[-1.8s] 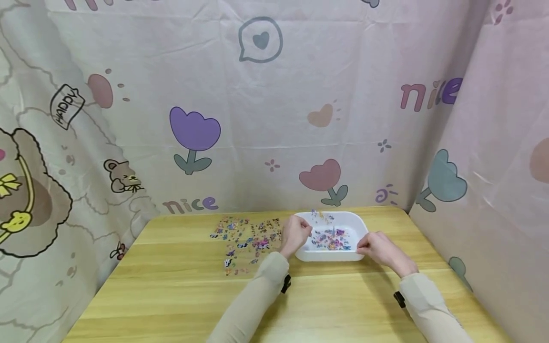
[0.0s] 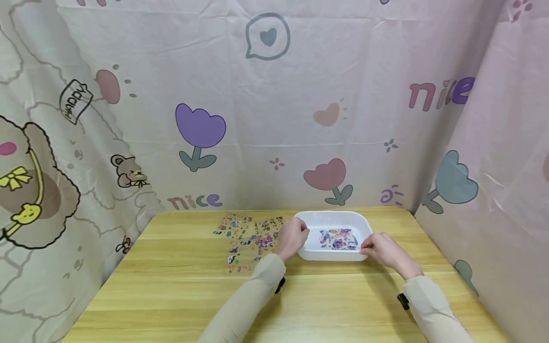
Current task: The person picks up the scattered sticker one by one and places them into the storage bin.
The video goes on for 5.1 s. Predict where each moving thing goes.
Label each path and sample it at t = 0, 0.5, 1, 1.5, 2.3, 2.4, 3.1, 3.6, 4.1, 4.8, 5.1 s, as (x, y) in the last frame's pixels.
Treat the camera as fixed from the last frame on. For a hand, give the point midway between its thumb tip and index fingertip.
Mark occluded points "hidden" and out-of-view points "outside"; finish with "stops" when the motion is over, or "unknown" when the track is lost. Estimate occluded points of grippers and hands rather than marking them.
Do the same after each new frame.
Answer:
left hand: (303, 233) (285, 232) (269, 235) (258, 237) (236, 238) (231, 239) (217, 237) (218, 238) (217, 237) (206, 230) (204, 224)

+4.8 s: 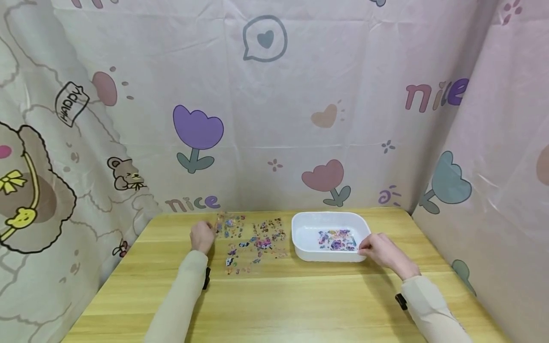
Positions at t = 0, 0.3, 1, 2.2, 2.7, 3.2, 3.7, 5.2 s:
clear sheet of blue and pastel stickers: (232, 226) (230, 223) (237, 216) (269, 205) (295, 209) (311, 226) (323, 234) (327, 240)
left hand: (204, 232) (202, 226) (209, 220) (241, 207) (269, 205) (289, 214) (303, 221) (301, 231)

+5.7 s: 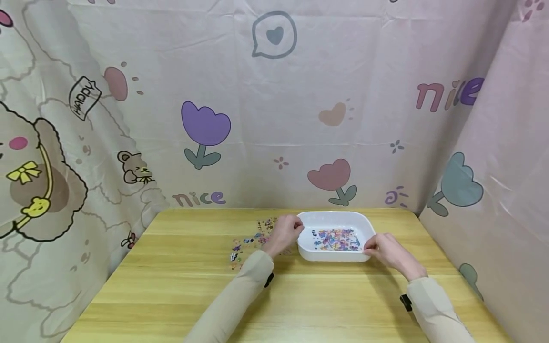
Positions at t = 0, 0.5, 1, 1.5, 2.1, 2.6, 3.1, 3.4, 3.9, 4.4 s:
left hand: (298, 230) (283, 230) (266, 228) (256, 228) (235, 237) (231, 246) (232, 247) (232, 248) (230, 242) (234, 229)

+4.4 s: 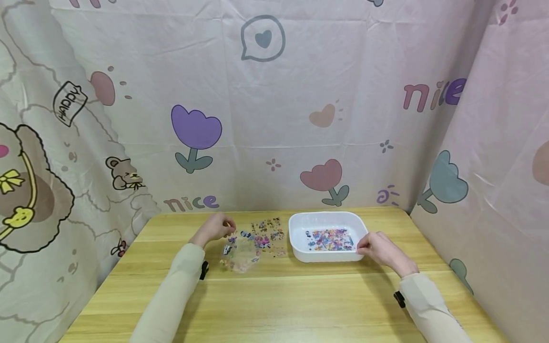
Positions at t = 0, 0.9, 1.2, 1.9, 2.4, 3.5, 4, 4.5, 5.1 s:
clear sheet of cartoon stickers: (240, 252) (260, 229) (264, 223) (288, 213) (308, 221) (318, 236) (322, 239) stops
left hand: (227, 232) (238, 212) (242, 208) (264, 205) (285, 210) (299, 227) (297, 230) (299, 235) (294, 231)

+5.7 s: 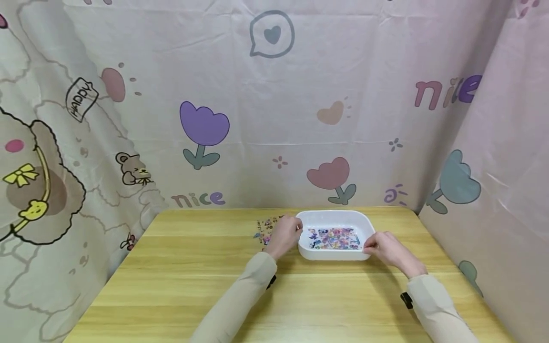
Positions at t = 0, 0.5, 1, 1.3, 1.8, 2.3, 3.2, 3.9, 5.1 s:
clear sticker sheet with magenta figure: (265, 240) (265, 240) (265, 240) (265, 240) (271, 244) (271, 244) (270, 243) (268, 233) (282, 209)
left hand: (297, 232) (284, 235) (266, 239) (255, 242) (253, 242) (252, 243) (243, 239) (244, 219) (255, 199)

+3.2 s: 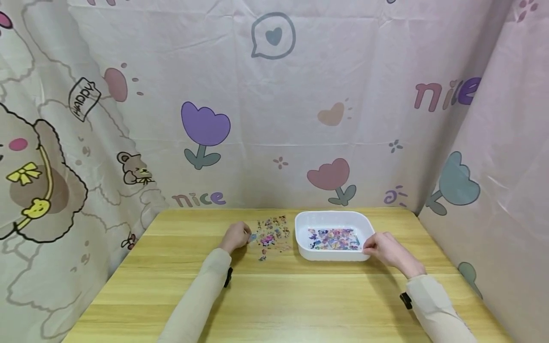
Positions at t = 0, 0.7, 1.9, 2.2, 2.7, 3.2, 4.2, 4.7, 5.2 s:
clear sticker sheet with magenta figure: (270, 243) (268, 233) (282, 209) (294, 208) (318, 222) (327, 236) stops
left hand: (244, 238) (244, 219) (255, 199) (267, 200) (295, 208) (306, 220) (303, 224) (290, 218) (267, 226)

